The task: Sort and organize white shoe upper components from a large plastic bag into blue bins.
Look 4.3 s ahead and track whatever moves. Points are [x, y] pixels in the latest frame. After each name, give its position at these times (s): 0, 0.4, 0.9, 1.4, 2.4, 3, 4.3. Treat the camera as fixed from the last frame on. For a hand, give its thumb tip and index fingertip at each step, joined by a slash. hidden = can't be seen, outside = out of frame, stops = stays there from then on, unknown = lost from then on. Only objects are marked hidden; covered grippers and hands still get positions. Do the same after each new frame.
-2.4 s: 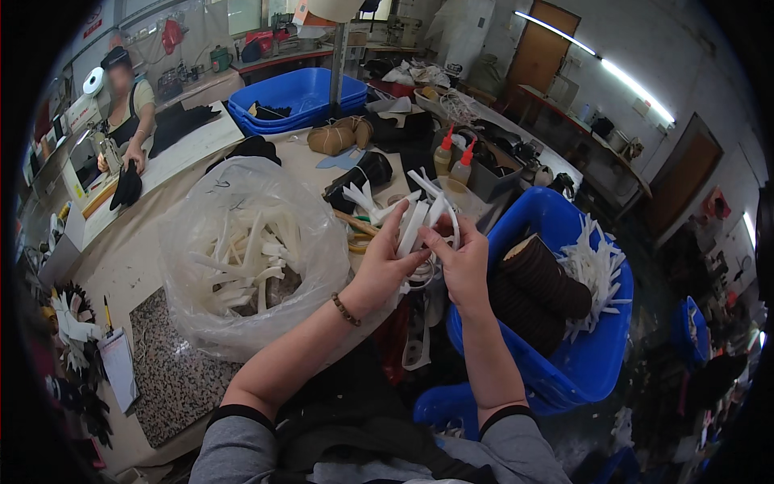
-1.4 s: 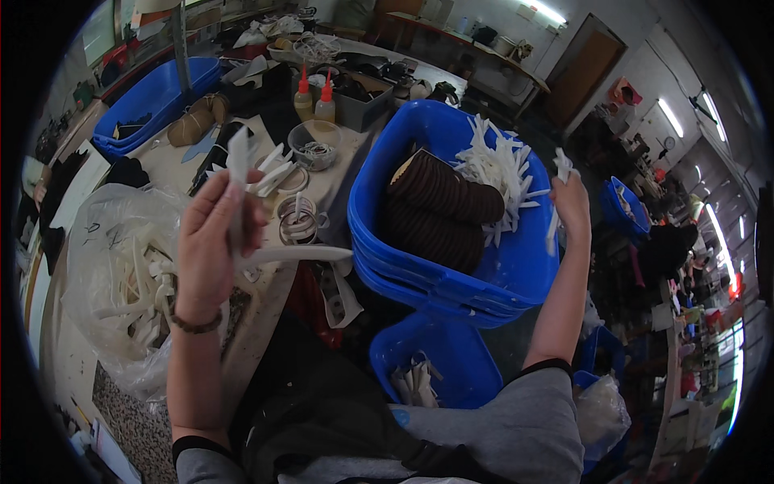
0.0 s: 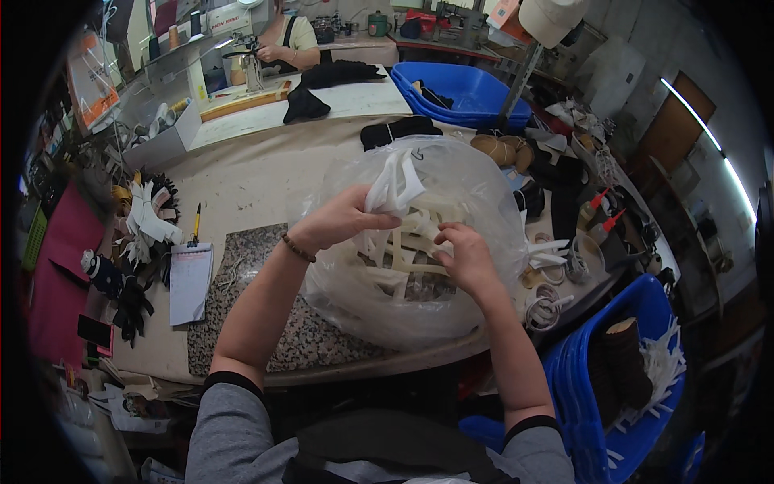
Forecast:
bunch of white shoe upper pieces: [394, 188] [438, 196] [491, 215] [522, 210] [666, 402] hidden hidden
bunch of white shoe upper pieces: hidden hidden hidden hidden hidden [363, 158] [358, 183]
left hand: [399, 223]/[402, 212] [440, 226]/[448, 218] [478, 216]/[488, 215] [509, 226]/[513, 225] [366, 232]/[365, 219] [360, 121]/[369, 127] [347, 135]/[372, 131]
right hand: [440, 257]/[440, 242] [452, 213]/[450, 209] [512, 213]/[507, 206] [532, 206]/[542, 195] [655, 406]/[665, 406] [579, 266]/[594, 247] [416, 188]/[422, 174]

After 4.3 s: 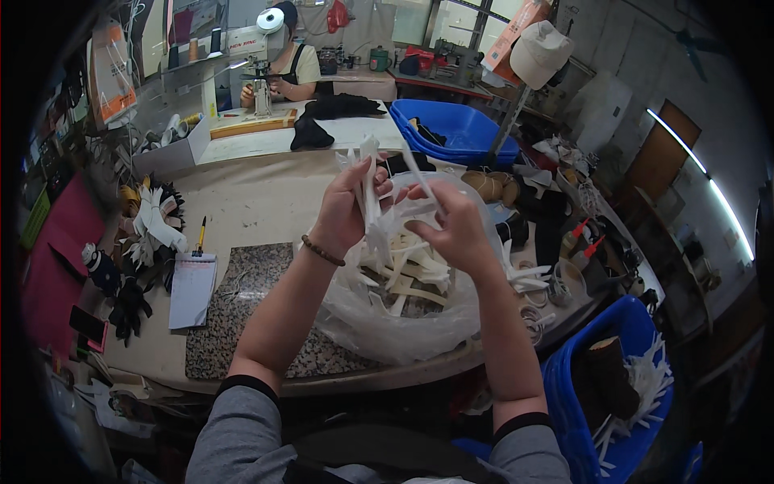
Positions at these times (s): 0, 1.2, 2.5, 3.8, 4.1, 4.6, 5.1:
bunch of white shoe upper pieces: [375, 200] [420, 213] [671, 418] hidden hidden hidden hidden
bunch of white shoe upper pieces: hidden hidden [373, 288] [415, 260] [421, 259] [430, 242] [595, 265]
left hand: [368, 158]/[389, 157] [412, 177]/[434, 161] [384, 306]/[371, 300] [409, 266]/[420, 266] [407, 262]/[420, 259] [418, 264]/[427, 260] [383, 229]/[379, 225]
right hand: [425, 207]/[430, 196] [428, 247]/[419, 231] [666, 418]/[674, 420] [421, 259]/[419, 256] [435, 257]/[429, 254] [415, 249]/[427, 258] [588, 268]/[590, 261]

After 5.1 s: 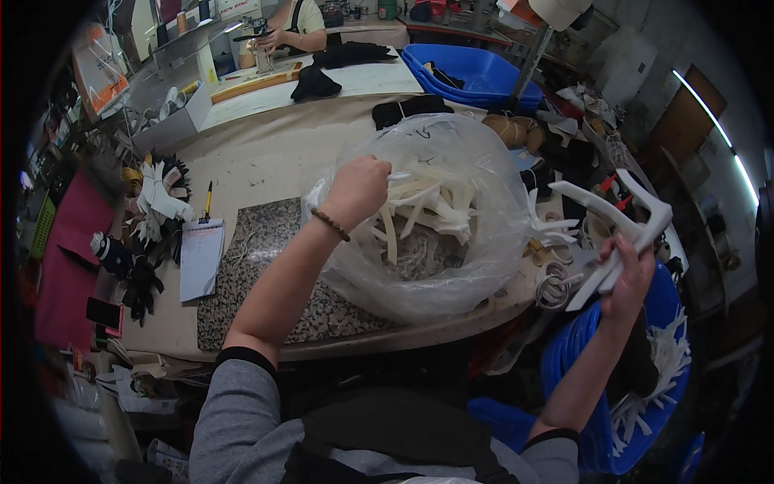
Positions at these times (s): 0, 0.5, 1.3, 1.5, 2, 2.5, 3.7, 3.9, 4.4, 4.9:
bunch of white shoe upper pieces: [629, 230] [601, 247] [533, 215] [648, 316] [655, 408] hidden hidden hidden hidden hidden
bunch of white shoe upper pieces: hidden hidden hidden hidden hidden hidden [477, 152] [472, 161] [368, 175] [337, 133]
left hand: [394, 182]/[391, 177] [406, 191]/[399, 184] [523, 231]/[527, 210] [558, 303]/[571, 273] [358, 187]/[356, 175] [351, 215]/[358, 178] [357, 180]/[365, 164] [440, 210]/[424, 160] [389, 171]/[386, 153] [359, 117]/[345, 93]
right hand: [621, 233]/[623, 224] [579, 252]/[590, 235] [508, 253]/[527, 220] [636, 324]/[652, 306] [638, 411]/[652, 410] [506, 268]/[513, 248] [462, 166]/[470, 144] [449, 186]/[461, 161] [502, 189]/[501, 183] [511, 129]/[516, 131]

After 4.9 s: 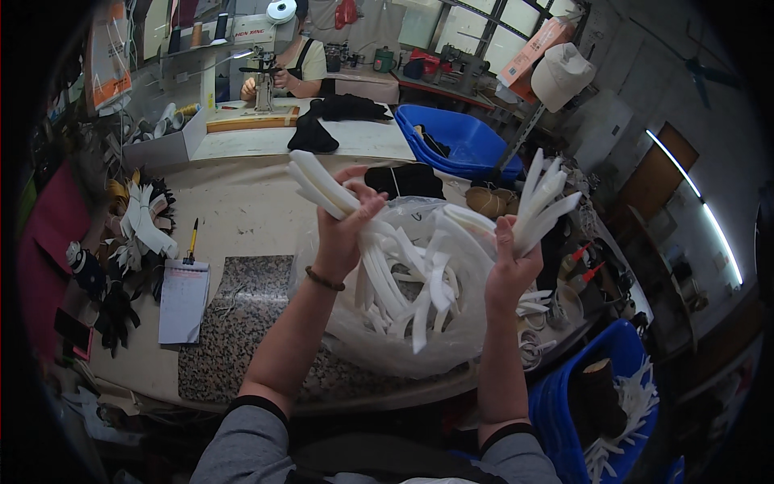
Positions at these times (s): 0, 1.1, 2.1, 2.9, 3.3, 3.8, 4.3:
bunch of white shoe upper pieces: [345, 208] [301, 234] [392, 282] [416, 269] [414, 260] [418, 252] [434, 266]
left hand: [370, 197]/[357, 168] [304, 207]/[298, 205] [418, 271]/[411, 266] [422, 268]/[416, 250] [409, 267]/[412, 253] [427, 259]/[426, 251] [444, 273]/[448, 255]
right hand: [508, 222]/[510, 221] [408, 289]/[415, 286] [472, 268]/[500, 249] [468, 265]/[462, 255] [478, 247]/[469, 240] [468, 254]/[456, 249] [492, 251]/[491, 242]

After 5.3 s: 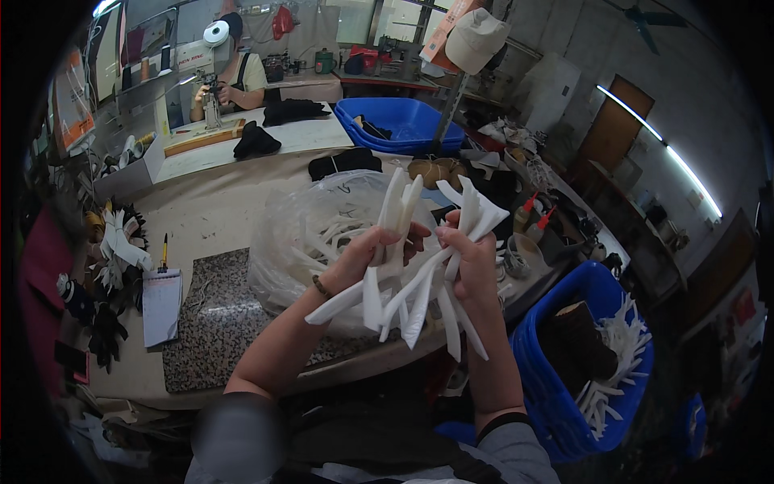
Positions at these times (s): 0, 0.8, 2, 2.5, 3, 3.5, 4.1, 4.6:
bunch of white shoe upper pieces: [423, 257] [427, 256] [444, 268] [611, 343] [584, 403] [597, 393] stops
bunch of white shoe upper pieces: hidden hidden hidden hidden hidden hidden [360, 239] [334, 214]
left hand: [394, 236]/[423, 231] [395, 231]/[408, 224] [437, 262]/[443, 250] [501, 331]/[516, 288] [376, 274]/[386, 259] [321, 285]/[308, 278] [322, 311]/[299, 263] [351, 217]/[334, 198]
right hand: [443, 226]/[451, 218] [437, 235]/[451, 223] [436, 245]/[450, 229] [611, 311]/[622, 305] [599, 383]/[612, 384] [400, 272]/[386, 258] [370, 260]/[370, 241] [340, 244]/[345, 212]

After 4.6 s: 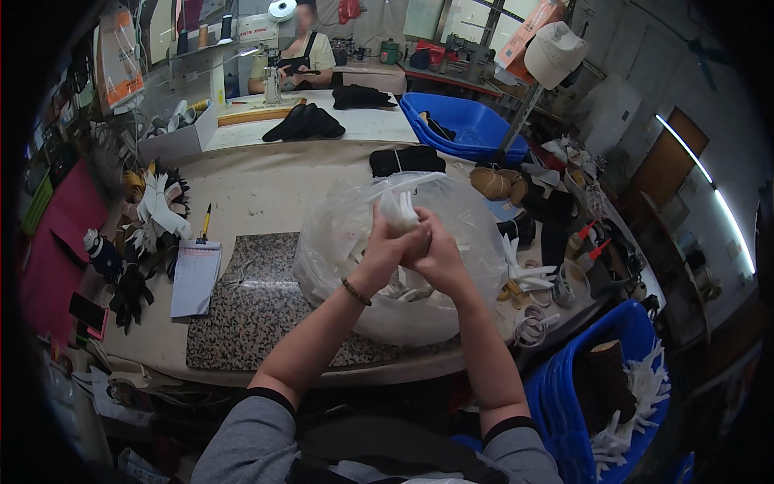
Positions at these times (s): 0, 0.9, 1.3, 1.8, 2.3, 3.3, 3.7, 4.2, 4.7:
bunch of white shoe upper pieces: [400, 215] [415, 221] [413, 228] [424, 227] [433, 231] [703, 334] [654, 373] [642, 369] [642, 369]
left hand: [420, 222]/[402, 197] [403, 230]/[397, 210] [402, 238]/[419, 222] [414, 244]/[425, 224] [425, 249]/[428, 236] [448, 274]/[454, 269] [374, 252]/[376, 246] [378, 264]/[381, 254] [379, 316]/[372, 289]
right hand: [403, 247]/[412, 215] [444, 238]/[447, 234] [409, 248]/[414, 230] [417, 241]/[421, 227] [432, 237]/[432, 224] [678, 329]/[689, 320] [641, 393]/[652, 384] [656, 373]/[670, 353] [393, 257]/[388, 234]

